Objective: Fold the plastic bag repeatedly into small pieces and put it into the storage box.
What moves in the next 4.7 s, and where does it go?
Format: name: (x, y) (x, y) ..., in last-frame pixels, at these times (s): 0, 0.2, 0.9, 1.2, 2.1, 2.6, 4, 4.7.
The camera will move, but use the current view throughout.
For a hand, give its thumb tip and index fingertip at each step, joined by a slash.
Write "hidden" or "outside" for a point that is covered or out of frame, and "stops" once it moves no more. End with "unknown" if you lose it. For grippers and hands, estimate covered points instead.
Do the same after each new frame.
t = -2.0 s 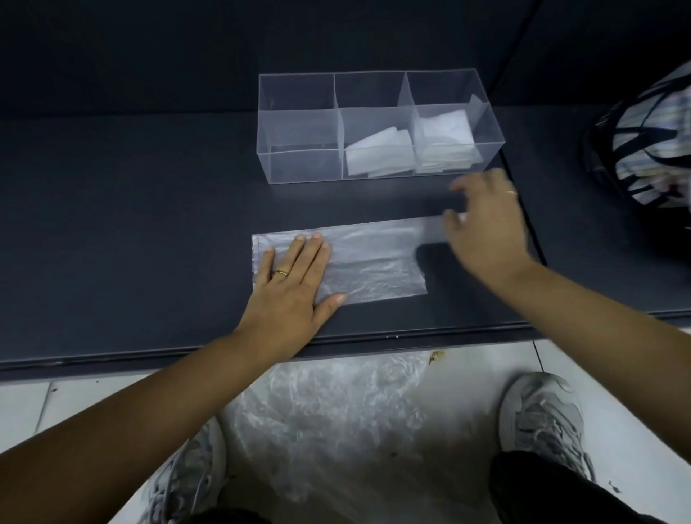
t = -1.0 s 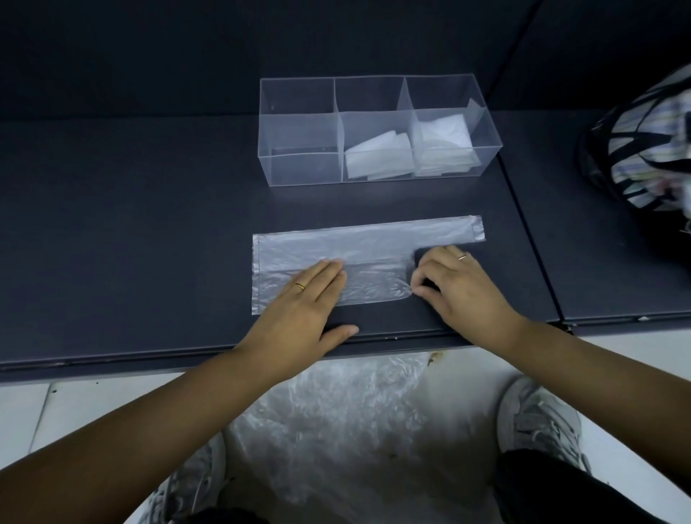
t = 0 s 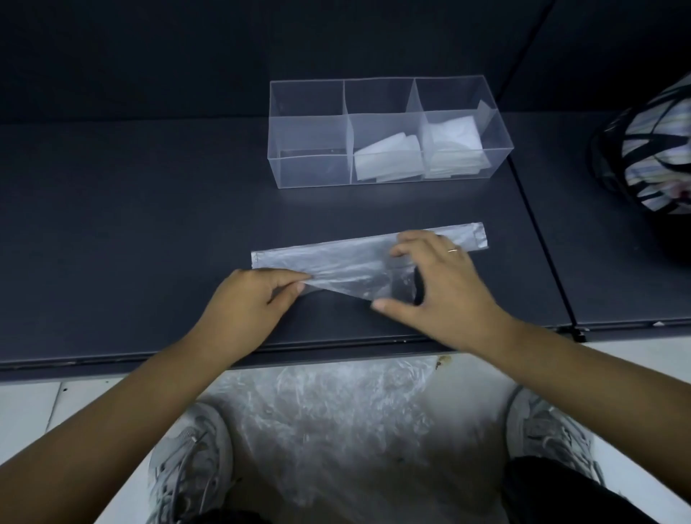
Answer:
translucent plastic bag: (358, 265) (374, 252) (352, 258) (355, 258) (362, 254) (378, 261) (373, 266) (370, 253)
left hand: (300, 282)/(311, 271) (303, 280)/(316, 273) (264, 254)/(268, 258) (294, 258)/(297, 243) (378, 313)/(358, 258) (365, 310)/(358, 262) (318, 211)/(328, 211) (385, 273)/(391, 296)
right hand: (375, 301)/(388, 258) (318, 313)/(333, 263) (408, 250)/(409, 259) (406, 247)/(406, 258) (466, 233)/(465, 208) (486, 272)/(489, 267) (408, 284)/(411, 277) (423, 295)/(403, 247)

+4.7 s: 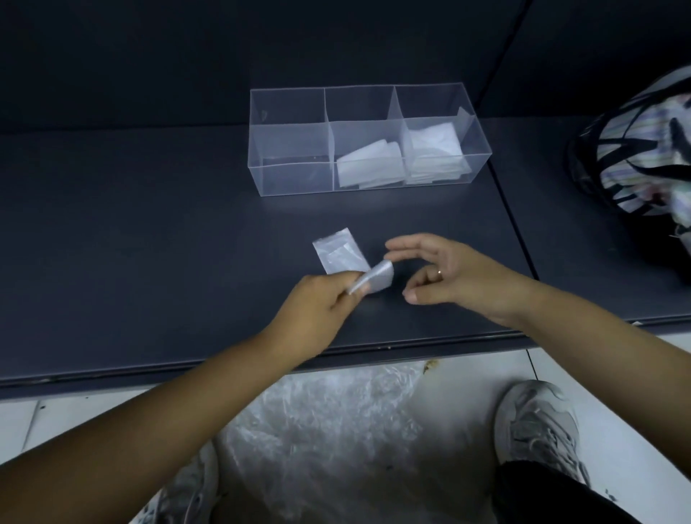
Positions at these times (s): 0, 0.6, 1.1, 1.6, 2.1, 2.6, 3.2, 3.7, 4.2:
translucent plastic bag: (351, 260) (348, 262) (353, 260) (349, 262) (366, 140) (364, 157) stops
translucent plastic bag: hidden hidden hidden hidden hidden hidden (341, 438) (339, 443) (362, 401)
left hand: (366, 281)/(373, 304) (311, 225)/(318, 221) (356, 283)/(335, 232) (364, 254)/(310, 213) (312, 159)/(313, 163) (345, 258)/(328, 211) (321, 316)/(308, 265) (319, 317)/(309, 267) (293, 260)/(343, 283)
right hand: (405, 301)/(385, 254) (365, 266)/(368, 267) (362, 274)/(377, 270) (357, 261)/(354, 232) (382, 127)/(394, 136) (383, 139)/(406, 123) (334, 426)/(334, 403) (324, 438)/(330, 422) (374, 325)/(384, 344)

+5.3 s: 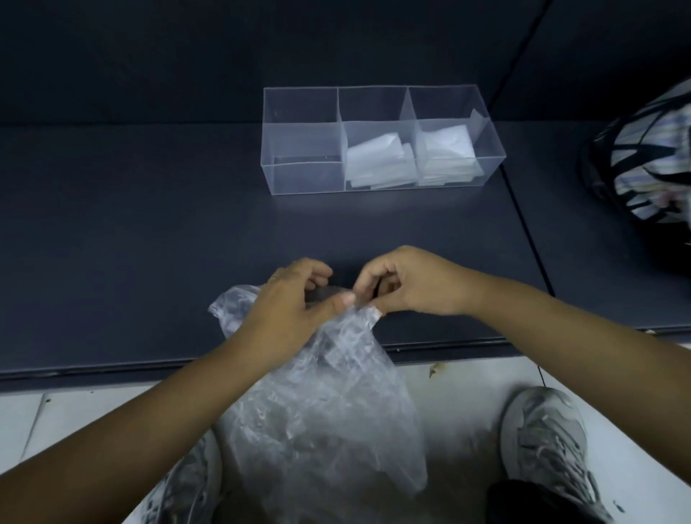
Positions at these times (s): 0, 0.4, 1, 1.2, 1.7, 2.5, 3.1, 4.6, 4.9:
translucent plastic bag: (329, 389) (322, 384) (368, 283) (389, 252) (377, 316) (333, 266) (368, 230) (387, 253) (326, 260)
left hand: (352, 298)/(337, 282) (331, 321)/(324, 324) (320, 252)/(304, 265) (296, 247)/(302, 237) (397, 221)/(399, 228) (253, 211)/(262, 216) (257, 210)/(263, 216) (334, 242)/(332, 263) (269, 289)/(265, 293)
right hand: (367, 312)/(351, 303) (354, 350)/(340, 335) (443, 222)/(449, 225) (480, 188)/(485, 189) (406, 189)/(405, 189) (421, 278)/(402, 275) (481, 181)/(490, 182) (460, 327)/(480, 316) (499, 301)/(517, 301)

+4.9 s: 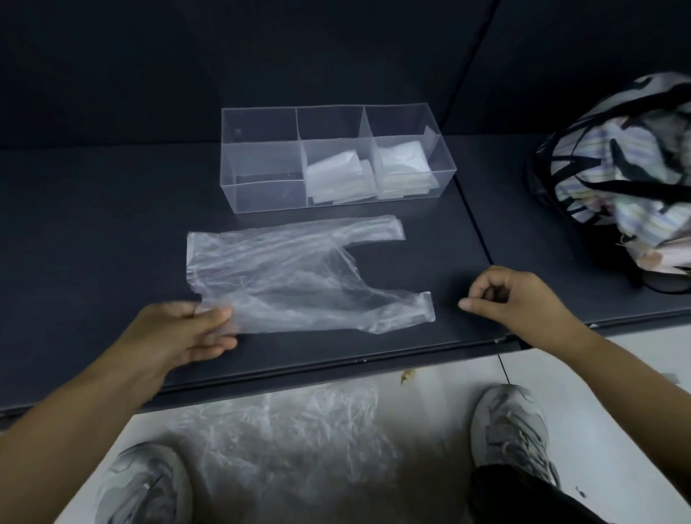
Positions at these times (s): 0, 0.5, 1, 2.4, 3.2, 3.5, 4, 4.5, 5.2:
translucent plastic bag: (292, 277) (295, 284) (319, 300) (330, 273) (336, 274) (352, 280) (345, 288) (322, 290) (305, 264)
left hand: (233, 310)/(230, 313) (219, 337)/(228, 348) (224, 322)/(210, 333) (221, 213)/(215, 223) (233, 313)/(213, 347) (284, 292)/(268, 251) (299, 326)/(279, 274) (279, 370)/(288, 355) (205, 250)/(219, 266)
right hand: (458, 306)/(473, 306) (437, 285)/(436, 300) (461, 277)/(475, 275) (447, 204)/(461, 191) (250, 255)/(246, 218) (290, 286)/(291, 246) (438, 285)/(456, 248) (333, 369)/(329, 356) (441, 225)/(442, 243)

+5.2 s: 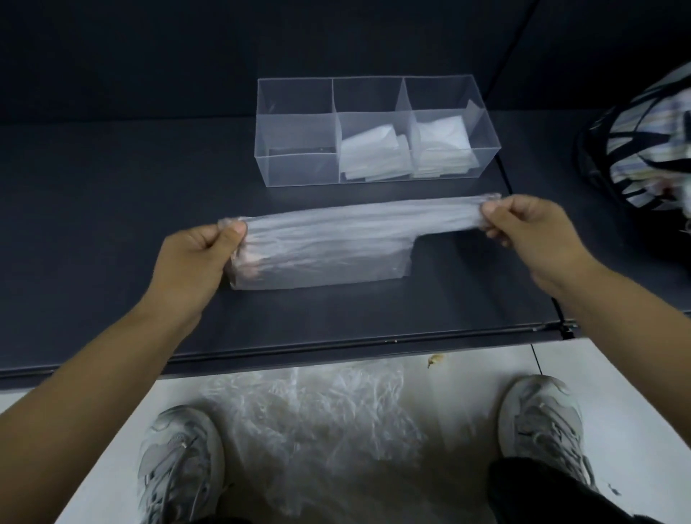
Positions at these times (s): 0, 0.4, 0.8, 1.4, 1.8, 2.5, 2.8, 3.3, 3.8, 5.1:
translucent plastic bag: (340, 240) (337, 243) (335, 254) (356, 249) (344, 254) (354, 249) (351, 247) (348, 244) (348, 243) (389, 284)
left hand: (241, 223)/(255, 240) (248, 203)/(243, 235) (257, 299)/(230, 266) (287, 273)/(278, 227) (301, 287)/(267, 225) (316, 288)/(323, 272) (322, 287)/(327, 274) (227, 238)/(233, 246) (348, 304)/(323, 245) (400, 336)/(387, 250)
right hand: (483, 205)/(483, 224) (455, 206)/(461, 217) (455, 212)/(462, 217) (278, 254)/(279, 219) (403, 248)/(418, 203) (403, 261)/(406, 259) (361, 293)/(349, 261) (389, 232)/(394, 238) (342, 252)/(334, 211) (483, 331)/(477, 317)

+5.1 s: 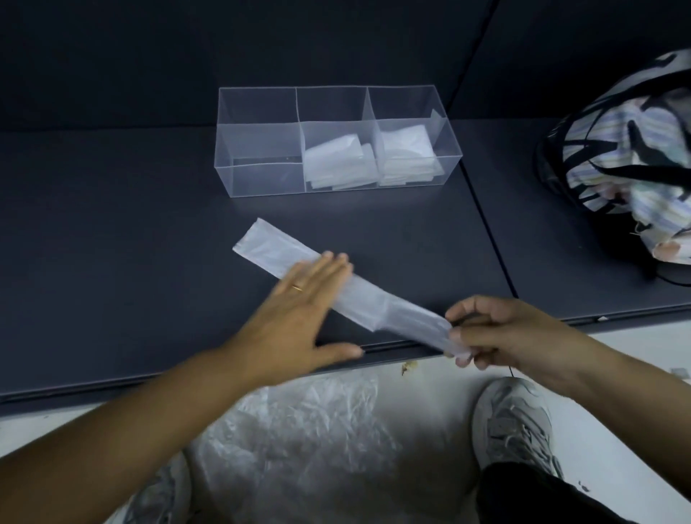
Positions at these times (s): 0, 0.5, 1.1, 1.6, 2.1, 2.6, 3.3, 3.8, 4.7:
translucent plastic bag: (354, 294) (336, 271) (314, 278) (312, 267) (313, 269) (313, 267) (305, 267) (307, 275) (333, 153)
left hand: (365, 347)/(352, 259) (381, 257)/(407, 253) (247, 210)/(256, 206) (339, 298)/(348, 288) (299, 248)/(313, 255) (309, 274)/(301, 234) (316, 294)/(268, 241) (314, 277)/(304, 220) (312, 296)/(297, 245)
right hand: (448, 338)/(443, 324) (423, 233)/(387, 237) (361, 299)/(362, 286) (372, 274)/(366, 262) (325, 273)/(332, 271) (319, 266)/(326, 272) (320, 271)/(334, 269) (313, 263)/(306, 232) (346, 139)/(360, 111)

